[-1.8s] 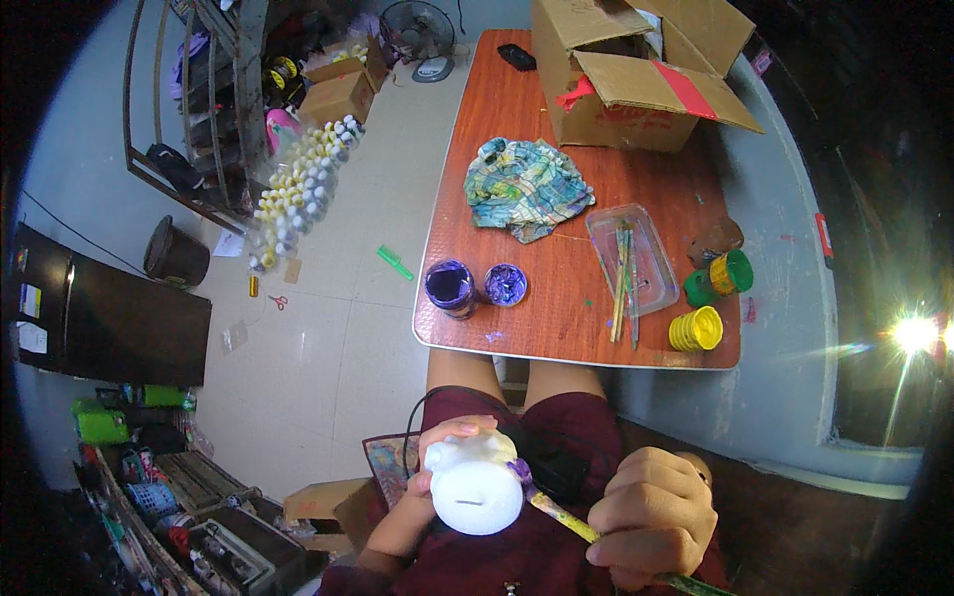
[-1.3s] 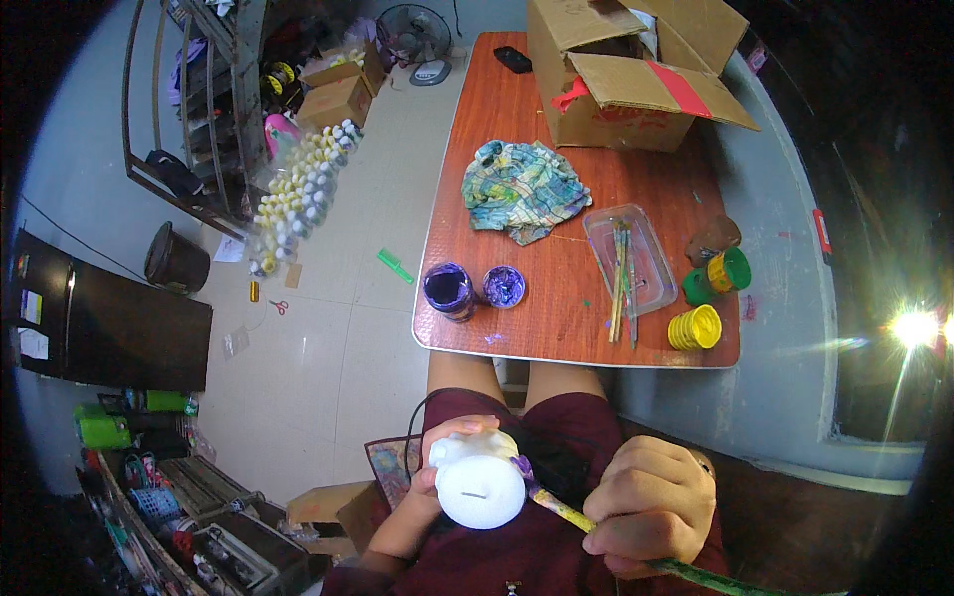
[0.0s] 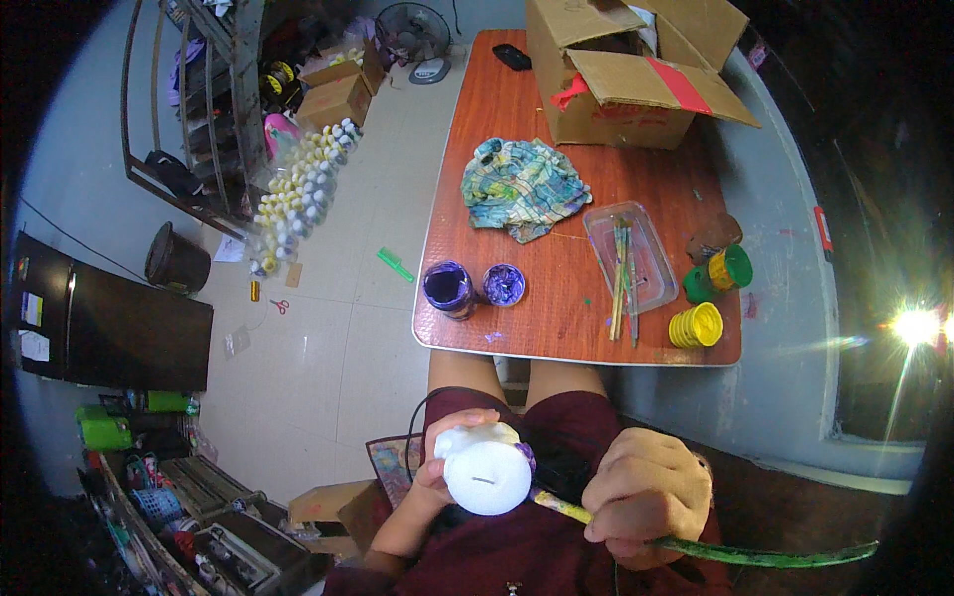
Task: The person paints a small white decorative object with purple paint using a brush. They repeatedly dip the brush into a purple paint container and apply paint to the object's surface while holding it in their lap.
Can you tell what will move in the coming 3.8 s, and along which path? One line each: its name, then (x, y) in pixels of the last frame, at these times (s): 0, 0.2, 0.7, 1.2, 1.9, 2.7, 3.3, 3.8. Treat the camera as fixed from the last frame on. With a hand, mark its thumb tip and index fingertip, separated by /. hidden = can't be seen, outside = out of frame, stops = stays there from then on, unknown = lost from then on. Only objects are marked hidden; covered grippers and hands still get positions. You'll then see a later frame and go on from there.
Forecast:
white sculpted candle: (484, 468) (486, 467) (487, 465) (490, 456) (499, 432) (495, 430) (503, 438) (501, 428)
green and yellow paintbrush: (663, 544) (669, 546) (667, 538) (668, 544) (630, 484) (605, 512) (651, 446) (637, 497)
left hand: (426, 462)/(476, 419) (432, 453)/(477, 417) (426, 458)/(479, 416) (452, 460)/(478, 406) (450, 441)/(479, 390) (448, 443)/(470, 392) (451, 428)/(515, 415) (455, 425)/(505, 406)
right hand: (595, 542)/(589, 523) (610, 544)/(604, 534) (613, 543)/(603, 529) (612, 545)/(608, 537) (575, 498)/(592, 474) (562, 522)/(576, 500) (602, 463)/(615, 443) (560, 498)/(580, 483)

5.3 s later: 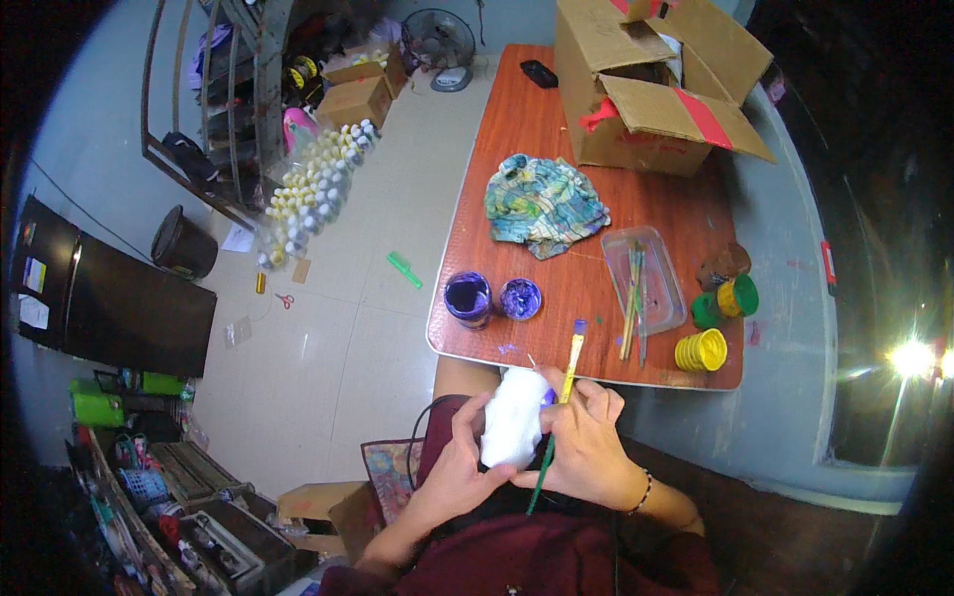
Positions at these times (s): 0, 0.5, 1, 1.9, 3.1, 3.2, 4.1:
white sculpted candle: (514, 420) (494, 448) (467, 430) (482, 422) (488, 426) stops
green and yellow paintbrush: (558, 419) (556, 429) (644, 295) stops
wooden-handled paintbrush: (632, 304) (632, 304) (632, 304) (632, 304) (629, 303) (630, 301) (668, 251)
left hand: (524, 469)/(480, 396) (508, 512)/(435, 397) (490, 475)/(416, 400) (501, 470)/(435, 391) (506, 476)/(448, 398) (506, 477)/(447, 400) (510, 480)/(453, 405)
right hand: (521, 475)/(545, 420) (527, 515)/(548, 431) (646, 294)/(645, 290) (662, 311)/(654, 297) (640, 306)/(629, 292) (643, 305)/(630, 290) (659, 252)/(667, 266)

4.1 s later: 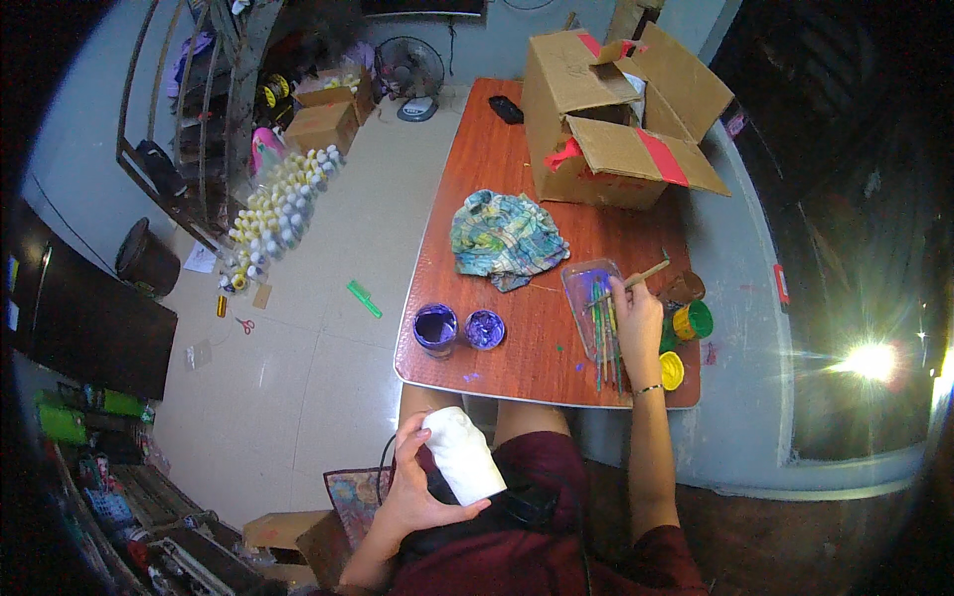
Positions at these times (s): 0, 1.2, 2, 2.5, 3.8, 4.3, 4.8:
white sculpted candle: (462, 454) (450, 451) (440, 449) hidden (477, 488) (483, 492) (487, 495)
wooden-handled paintbrush: (628, 283) (558, 232) (436, 286) (464, 271) (544, 452) (565, 449) (580, 466)
left hand: (483, 501)/(427, 431) (475, 498)/(414, 427) (466, 494)/(402, 427) unknown
right hand: (618, 284)/(625, 296) (550, 237)/(558, 248) (449, 312)/(460, 305) (476, 288)/(485, 287) (616, 455)/(612, 441) (609, 460)/(612, 450) (581, 487)/(590, 469)

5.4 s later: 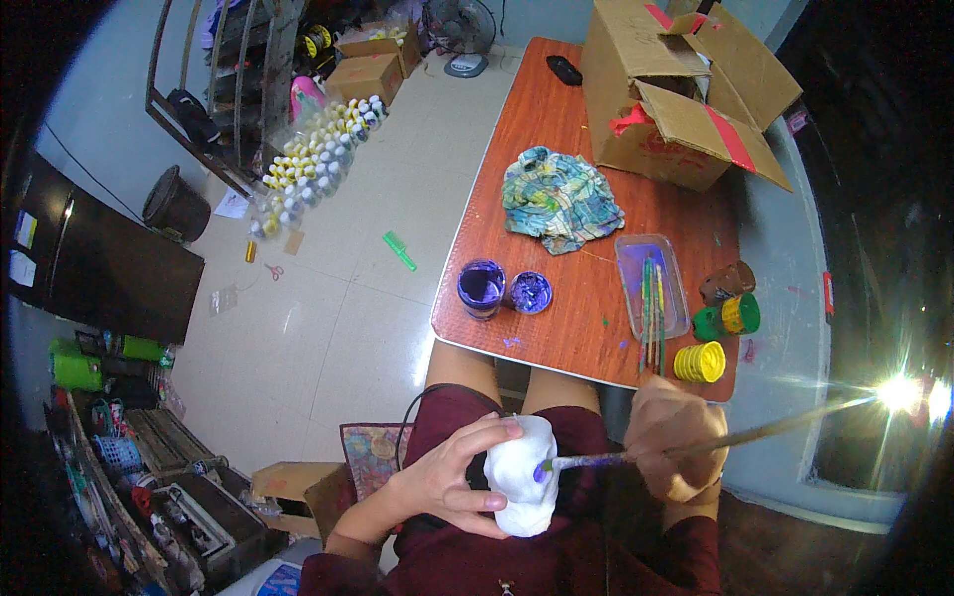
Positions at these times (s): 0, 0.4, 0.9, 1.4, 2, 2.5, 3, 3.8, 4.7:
white sculpted candle: (522, 475) (524, 477) (525, 479) (524, 481) (526, 481) (526, 482) (526, 482) (524, 483) (511, 453)
wooden-handled paintbrush: (686, 450) (669, 412) (669, 424) (674, 423) (670, 412) (668, 413) (677, 411) (669, 416) (660, 488)
left hand: (515, 531)/(509, 497) (514, 534)/(509, 497) (510, 536)/(508, 494) (512, 537)/(505, 495) (512, 538)/(508, 499) (516, 538)/(512, 503) (512, 541)/(512, 506) (513, 540)/(507, 505) (504, 516)/(493, 434)
right hand: (631, 459)/(645, 442) (633, 436)/(657, 414) (610, 438)/(630, 428) (622, 438)/(641, 427) (609, 429)/(631, 423) (614, 425)/(635, 422) (624, 424)/(648, 415) (638, 416)/(655, 413) (670, 518)/(688, 490)

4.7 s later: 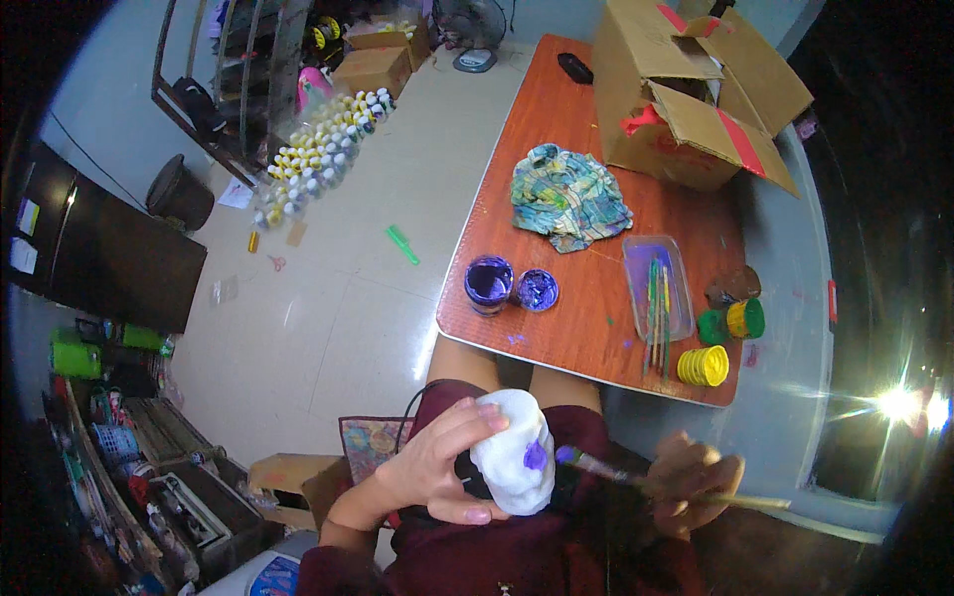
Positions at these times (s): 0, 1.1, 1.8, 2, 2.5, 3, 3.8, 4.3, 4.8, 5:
white sculpted candle: (514, 451) (512, 443) (512, 448) (512, 450) (515, 451) (519, 453) (518, 448) (522, 464) (522, 476) (508, 474)
wooden-handled paintbrush: (663, 489) (613, 525) (615, 531) (615, 535) (620, 539) (630, 542) (650, 531) (674, 484) (682, 457) (684, 364)
left hand: (505, 515)/(498, 432) (511, 503)/(501, 425) (510, 508)/(508, 432) (510, 510)/(506, 432) (512, 514)/(508, 436) (515, 519)/(519, 428) (516, 513)/(512, 442) (508, 523)/(511, 452) (509, 534)/(493, 496) (501, 532)/(463, 471)
right hand: (672, 519)/(690, 491) (597, 542)/(621, 521) (589, 556)/(621, 536) (590, 566)/(623, 542) (593, 562)/(623, 539) (601, 557)/(626, 546) (625, 554)/(651, 532) (669, 497)/(670, 480) (678, 466)/(653, 461) (652, 366)/(659, 352)

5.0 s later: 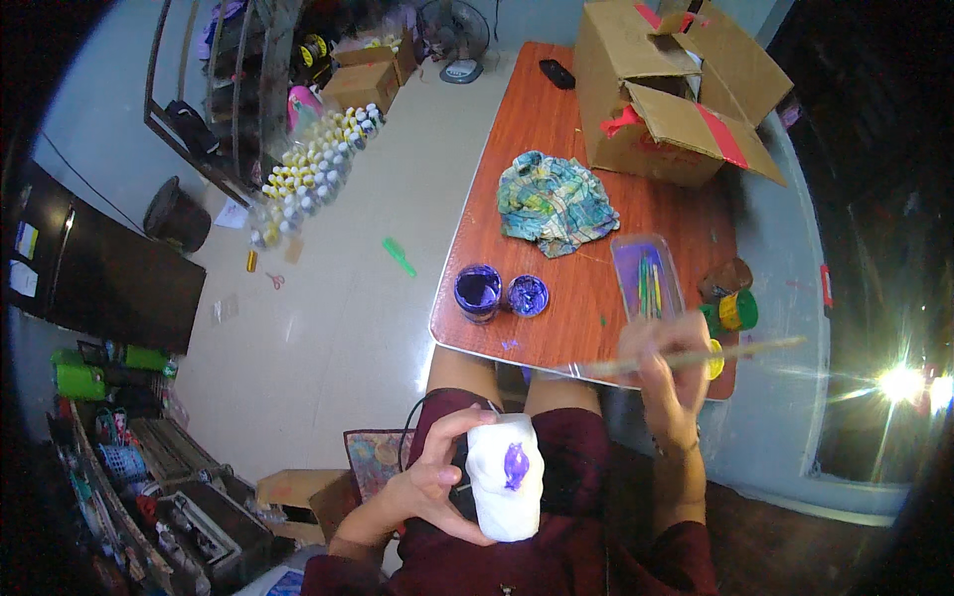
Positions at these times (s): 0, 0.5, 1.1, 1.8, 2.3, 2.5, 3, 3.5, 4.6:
white sculpted candle: (505, 475) (470, 451) (470, 447) (476, 444) (478, 445) (480, 444) (484, 432) (490, 416) (492, 420)
wooden-handled paintbrush: (674, 359) (485, 256) (542, 242) (533, 277) (544, 271) (525, 272) (621, 380) (605, 480) (593, 508)
left hand: (502, 534)/(458, 471) (489, 502)/(415, 432) (488, 495)/(415, 427) (494, 494)/(424, 422) (495, 495)/(428, 423) (495, 494)/(431, 423) (503, 484)/(457, 443) (503, 469)/(483, 440) (505, 475)/(492, 480)
right hand: (641, 363)/(648, 348) (473, 286)/(492, 271) (512, 256)/(526, 254) (507, 288)/(509, 278) (498, 275)/(513, 272) (495, 276)/(507, 275) (622, 376)/(619, 370) (580, 493)/(594, 470) (558, 518)/(579, 504)

